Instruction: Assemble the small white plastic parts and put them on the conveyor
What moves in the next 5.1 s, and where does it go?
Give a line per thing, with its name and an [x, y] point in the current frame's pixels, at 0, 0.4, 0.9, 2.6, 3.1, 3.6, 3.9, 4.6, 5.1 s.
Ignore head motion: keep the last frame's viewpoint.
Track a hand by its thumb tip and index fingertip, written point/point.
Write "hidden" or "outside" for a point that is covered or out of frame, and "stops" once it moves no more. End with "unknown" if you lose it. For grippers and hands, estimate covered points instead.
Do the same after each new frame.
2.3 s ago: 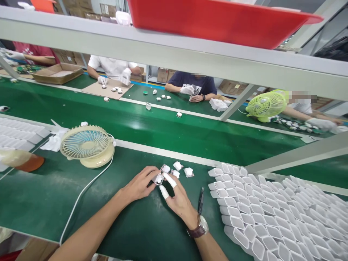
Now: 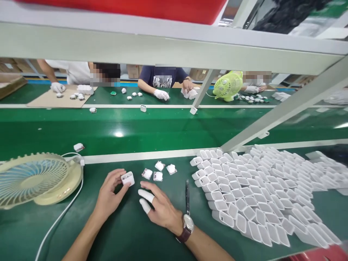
white plastic charger shell: [128, 178] [152, 174] [195, 151] stops
small white-topped circuit module: [79, 147] [79, 147] [79, 147] [79, 147] [79, 147] [79, 147] [138, 145] [150, 201] [151, 215]
left hand: [128, 181]/[127, 173] [136, 164]/[134, 163] [161, 149]/[161, 145] [117, 168]/[120, 164] [119, 170]/[122, 166] [132, 188]/[130, 172] stops
right hand: [144, 200]/[137, 190] [130, 230]/[132, 219] [129, 235]/[132, 222] unknown

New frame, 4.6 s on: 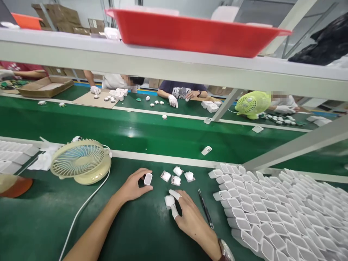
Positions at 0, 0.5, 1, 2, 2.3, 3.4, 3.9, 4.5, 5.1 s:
white plastic charger shell: [148, 179] [151, 183] [153, 182] [153, 184] [153, 183] [157, 186] [161, 184] [163, 184] [164, 191]
small white-topped circuit module: [170, 202] [174, 219] [173, 215] [159, 185] [159, 184] [158, 186] [161, 185] [161, 186] [163, 191]
left hand: [151, 185]/[153, 172] [152, 186]/[152, 173] [154, 185]/[153, 174] [153, 186]/[157, 174] [153, 186]/[158, 175] [156, 191]/[161, 178] [157, 192]/[159, 188] [157, 191]/[159, 190] [159, 195]/[160, 189]
right hand: [174, 205]/[168, 190] [178, 214]/[165, 207] [173, 215]/[164, 202] [164, 192]/[163, 178] [165, 191]/[163, 176] [161, 196]/[162, 176] [165, 193]/[160, 184] [164, 194]/[159, 186] [168, 195]/[161, 187]

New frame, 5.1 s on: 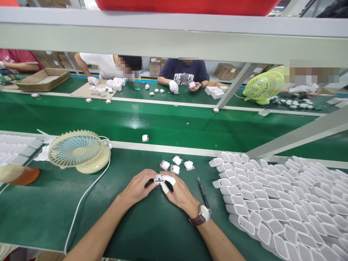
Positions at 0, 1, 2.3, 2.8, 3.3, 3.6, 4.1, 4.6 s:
white plastic charger shell: [159, 179] [160, 176] [174, 138] stops
white plastic charger shell: hidden hidden [222, 161] [153, 159] [150, 173] stops
small white-topped circuit module: [145, 138] [145, 138] [145, 138] [145, 138] [191, 143] [179, 151] [168, 199] [168, 202]
left hand: [157, 183]/[158, 178] [156, 185]/[157, 169] [220, 164]/[219, 164] [153, 160]/[152, 159] [149, 176]/[149, 164] [151, 178]/[150, 162] [155, 179]/[152, 161] [153, 176]/[152, 160]
right hand: [165, 183]/[159, 176] [162, 177]/[160, 178] [158, 190]/[154, 182] [160, 190]/[154, 183] [186, 140]/[187, 135] [179, 156]/[175, 149] [181, 198]/[171, 180] [173, 205]/[165, 191]

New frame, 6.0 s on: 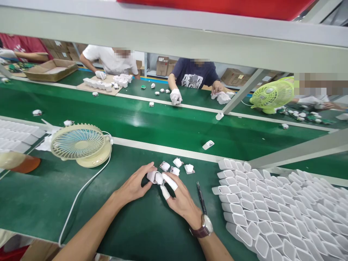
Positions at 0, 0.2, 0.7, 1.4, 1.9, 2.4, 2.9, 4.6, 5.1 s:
white plastic charger shell: [152, 175] [152, 176] [152, 176] [158, 181] [158, 182] [158, 183] [155, 183] [171, 138] [205, 146]
left hand: [150, 179]/[153, 161] [150, 179]/[154, 162] [151, 180]/[154, 162] [153, 185]/[159, 168] [155, 185]/[158, 180] [158, 186]/[160, 179] [157, 183]/[155, 175] [174, 127]/[172, 136] unknown
right hand: [166, 186]/[162, 172] [166, 186]/[162, 172] [165, 186]/[162, 171] [165, 185]/[162, 170] [164, 188]/[159, 180] [164, 183]/[162, 177] [160, 189]/[157, 176] [158, 195]/[152, 190] [156, 195]/[153, 189]

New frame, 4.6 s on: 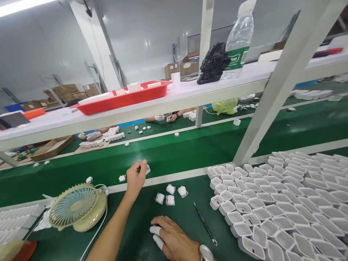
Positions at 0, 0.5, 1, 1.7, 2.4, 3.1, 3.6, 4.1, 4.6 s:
white plastic charger shell: [147, 170] [169, 168] stops
white plastic charger shell: hidden [215, 203] [217, 203] [166, 191] [146, 201] [146, 200] [146, 201] [148, 199] [150, 202]
small white-topped circuit module: [122, 178] [122, 178] [122, 178] [122, 178] [122, 178] [157, 191] [160, 192] [163, 193] [166, 194]
small white-topped circuit module: [89, 180] [89, 180] [89, 180] [89, 180] [89, 180] [89, 180] [89, 180] [120, 176] [133, 229]
right hand: [156, 235]/[150, 231] [155, 236]/[151, 230] [155, 236]/[153, 234] [158, 239]/[154, 235] [159, 191]/[151, 183] [167, 190]/[161, 189] [143, 185]/[135, 179] [133, 175]/[133, 172] [169, 232]/[159, 219]

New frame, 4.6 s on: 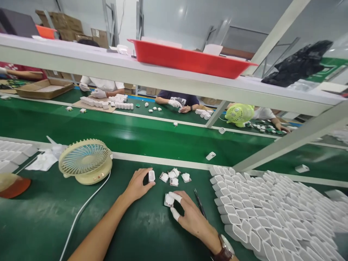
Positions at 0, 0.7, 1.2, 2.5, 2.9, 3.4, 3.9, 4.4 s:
white plastic charger shell: [151, 176] [155, 178] [158, 180] [161, 183] [162, 184] [164, 191] stops
small white-topped circuit module: [169, 200] [204, 201] [205, 186] [182, 178] [180, 179] [176, 184] stops
right hand: [174, 205]/[167, 194] [176, 201]/[174, 187] [179, 188]/[180, 172] [176, 191]/[174, 176] [175, 191]/[173, 175] [171, 194]/[166, 182] [169, 196]/[165, 188] [170, 196]/[165, 188]

